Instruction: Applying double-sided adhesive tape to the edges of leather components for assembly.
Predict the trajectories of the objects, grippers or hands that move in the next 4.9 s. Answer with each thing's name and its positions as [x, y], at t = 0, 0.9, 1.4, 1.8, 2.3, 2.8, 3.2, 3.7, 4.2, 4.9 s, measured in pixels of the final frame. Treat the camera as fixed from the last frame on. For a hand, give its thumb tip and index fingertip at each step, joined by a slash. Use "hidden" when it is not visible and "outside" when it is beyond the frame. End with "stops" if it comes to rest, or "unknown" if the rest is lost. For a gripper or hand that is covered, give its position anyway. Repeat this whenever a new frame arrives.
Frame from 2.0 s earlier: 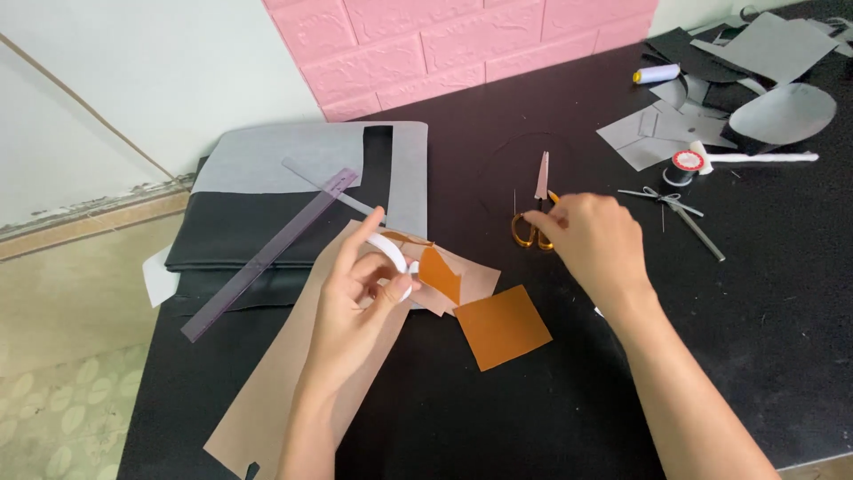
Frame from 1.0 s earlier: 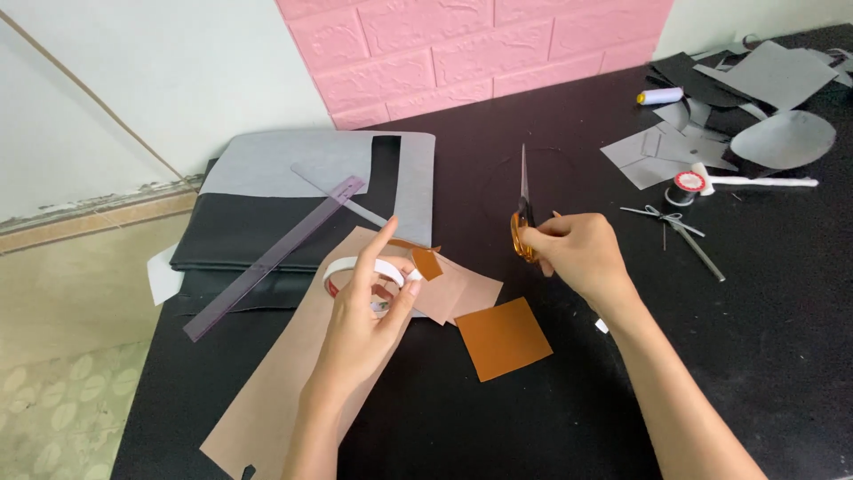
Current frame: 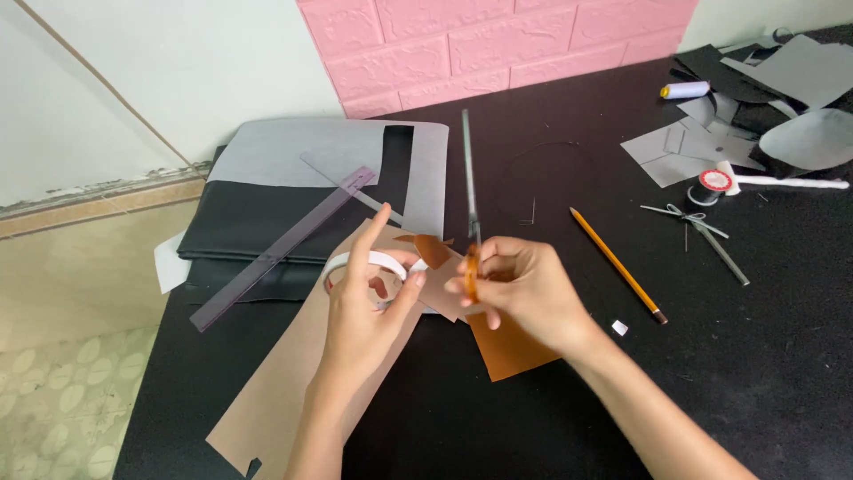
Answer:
orange-handled scissors: [473, 229] [482, 230] [484, 286] [472, 289] [460, 277] [460, 275] [459, 273] [507, 231] [502, 231] [517, 213]
roll of white double-sided tape: [363, 276] [378, 277] [331, 266] [337, 267] [354, 268] [360, 269] [358, 270] [334, 282] [336, 286] [343, 288]
small wavy-edged tan leather piece: [431, 249] [444, 269] [394, 262] [397, 263] [418, 263] [420, 265] [420, 263] [447, 208] [436, 211] [449, 199]
left hand: [420, 280]/[385, 211] [433, 279]/[396, 218] [379, 258]/[324, 211] [386, 259]/[328, 215] [405, 266]/[340, 215] [410, 268]/[346, 215] [406, 269]/[353, 215] [393, 281]/[353, 237] [371, 277]/[374, 236] [379, 248]/[363, 202]
right hand: [455, 286]/[461, 281] [468, 257]/[465, 282] [495, 281]/[525, 339] [474, 285]/[508, 337] [469, 275]/[492, 332] [468, 274]/[492, 327] [466, 270]/[498, 320] [534, 219]/[541, 287] [538, 216]/[541, 289] [576, 203]/[554, 277]

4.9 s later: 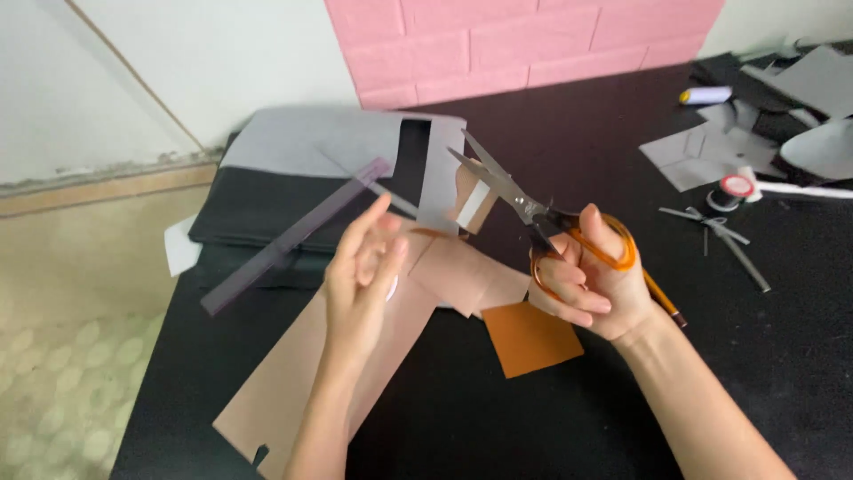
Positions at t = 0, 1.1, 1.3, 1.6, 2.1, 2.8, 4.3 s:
orange-handled scissors: [544, 217] [546, 246] [529, 244] [543, 253] stops
small wavy-edged tan leather piece: [473, 200] [422, 247] [432, 251] [437, 255] [463, 267] [484, 262] [456, 244]
white tape backing strip: [473, 204] [425, 243] [436, 247] [441, 252] [469, 268] [486, 265] [455, 254]
left hand: [403, 245]/[387, 198] [429, 260]/[427, 268] [439, 265]/[436, 270] [446, 267]/[441, 275] [464, 289]/[459, 300] [459, 282]/[464, 292] [460, 278]/[457, 270]
right hand: [604, 210]/[577, 284] [529, 268]/[581, 287] [539, 258]/[558, 257] [574, 247]/[571, 241] [467, 272]/[464, 272] [517, 241]/[498, 245] [468, 279]/[463, 268]

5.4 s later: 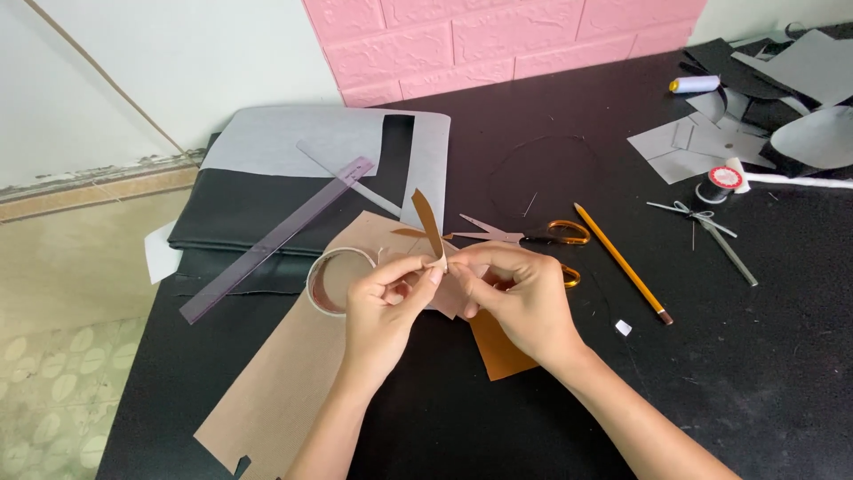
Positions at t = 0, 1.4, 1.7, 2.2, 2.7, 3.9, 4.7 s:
small wavy-edged tan leather piece: [429, 227] [434, 229] [455, 229] [445, 245] [444, 240] [470, 245] [515, 210]
square tan leather piece: [514, 340] [514, 340] [514, 340] [514, 340] [514, 340] [514, 340] [430, 287]
white tape backing strip: hidden hidden [454, 247] [500, 220] [604, 162] [606, 213] [606, 213]
left hand: [446, 271]/[440, 259] [447, 276]/[445, 262] [438, 274]/[444, 266] [409, 267]/[414, 267] [413, 269]/[414, 272] [470, 290]/[475, 285] [427, 269]/[425, 271]
right hand: [448, 269]/[436, 259] [444, 274]/[437, 267] [453, 270]/[443, 259] [537, 220]/[526, 212] [631, 182]/[625, 185] [490, 247]/[480, 245] [547, 193]/[523, 210]

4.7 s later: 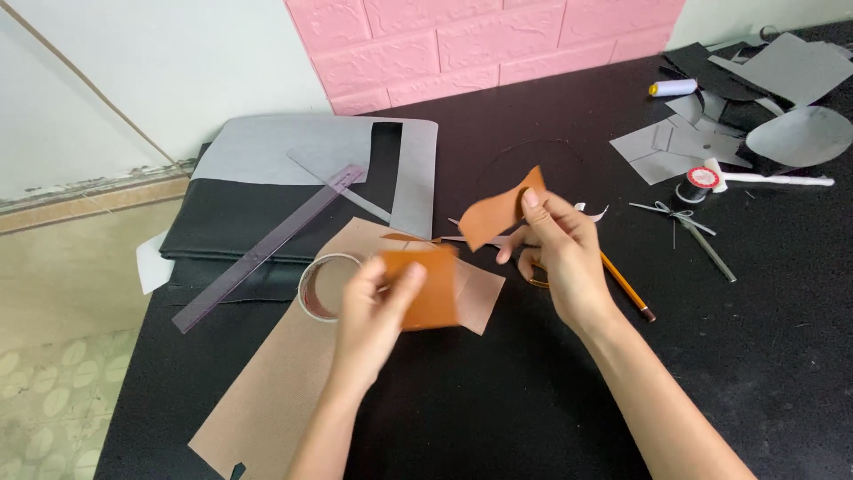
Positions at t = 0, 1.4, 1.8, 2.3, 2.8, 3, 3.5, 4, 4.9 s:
small wavy-edged tan leather piece: [500, 212] [441, 278] [442, 276] [446, 266] [442, 278] [441, 279] [439, 280] [440, 281] [431, 275]
left hand: [416, 271]/[414, 273] [430, 273]/[421, 282] [420, 261]/[421, 279] [418, 262]/[421, 271] [419, 261]/[419, 293] [420, 259]/[415, 298] [422, 260]/[421, 294] [419, 268]/[423, 287] [437, 280]/[420, 271]
right hand: [530, 195]/[507, 212] [444, 274]/[453, 288] [450, 268]/[450, 279] [449, 254]/[447, 263] [433, 279]/[452, 281] [430, 280]/[450, 281] [429, 284]/[447, 281] [435, 287]/[453, 282] [452, 278]/[475, 239]

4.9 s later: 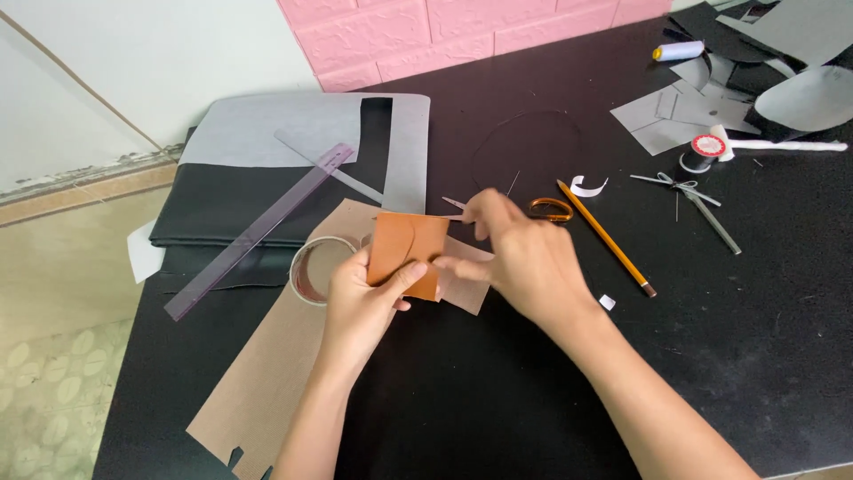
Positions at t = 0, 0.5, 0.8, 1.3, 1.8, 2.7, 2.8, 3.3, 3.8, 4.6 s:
small wavy-edged tan leather piece: [424, 257] [420, 251] [432, 259] [446, 264] [449, 270] [439, 251] [444, 244] [515, 197] [453, 264] [458, 263]
square tan leather piece: [407, 255] [402, 251] [413, 260] [435, 276] [438, 285] [401, 265] [397, 261] [415, 253] [436, 271] [449, 278]
left hand: [429, 263]/[413, 253] [436, 252]/[424, 250] [460, 266]/[437, 272] [407, 254]/[417, 257] [409, 244]/[424, 259] [376, 233]/[394, 248] [368, 230]/[387, 243] [365, 234]/[382, 240] [399, 239]/[417, 225] [418, 257]/[441, 245]
right hand: [446, 259]/[469, 219] [447, 224]/[437, 231] [449, 227]/[439, 234] [445, 235]/[443, 231] [439, 235]/[438, 233] [456, 225]/[454, 237] [470, 215]/[465, 226] [547, 156]/[534, 165] [429, 243]/[429, 235] [433, 244]/[437, 229]

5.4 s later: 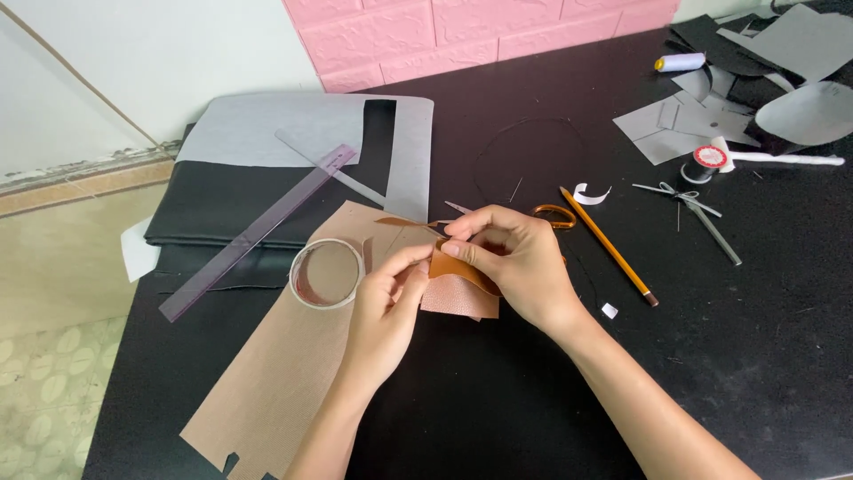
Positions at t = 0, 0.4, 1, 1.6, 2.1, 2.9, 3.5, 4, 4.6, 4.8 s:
small wavy-edged tan leather piece: [462, 268] [463, 269] [463, 269] [464, 271] [464, 271] [456, 258] [419, 230] [411, 226] [441, 244] [442, 245]
square tan leather piece: [457, 284] [457, 285] [457, 285] [464, 291] [467, 291] [448, 277] [419, 248] [411, 245] [438, 264] [439, 266]
left hand: [422, 267]/[442, 250] [422, 266]/[443, 250] [422, 275]/[443, 260] [427, 263]/[446, 249] [437, 265]/[448, 251] [425, 264]/[427, 246] [383, 238]/[377, 228] [377, 232]/[374, 226] [414, 252]/[413, 245] [415, 251]/[416, 245]
right hand: [441, 247]/[446, 232] [440, 247]/[446, 233] [439, 248]/[446, 236] [440, 251]/[444, 239] [442, 254]/[445, 236] [442, 260]/[442, 229] [455, 218]/[453, 217] [457, 227]/[458, 211] [436, 263]/[432, 231] [438, 260]/[434, 232]

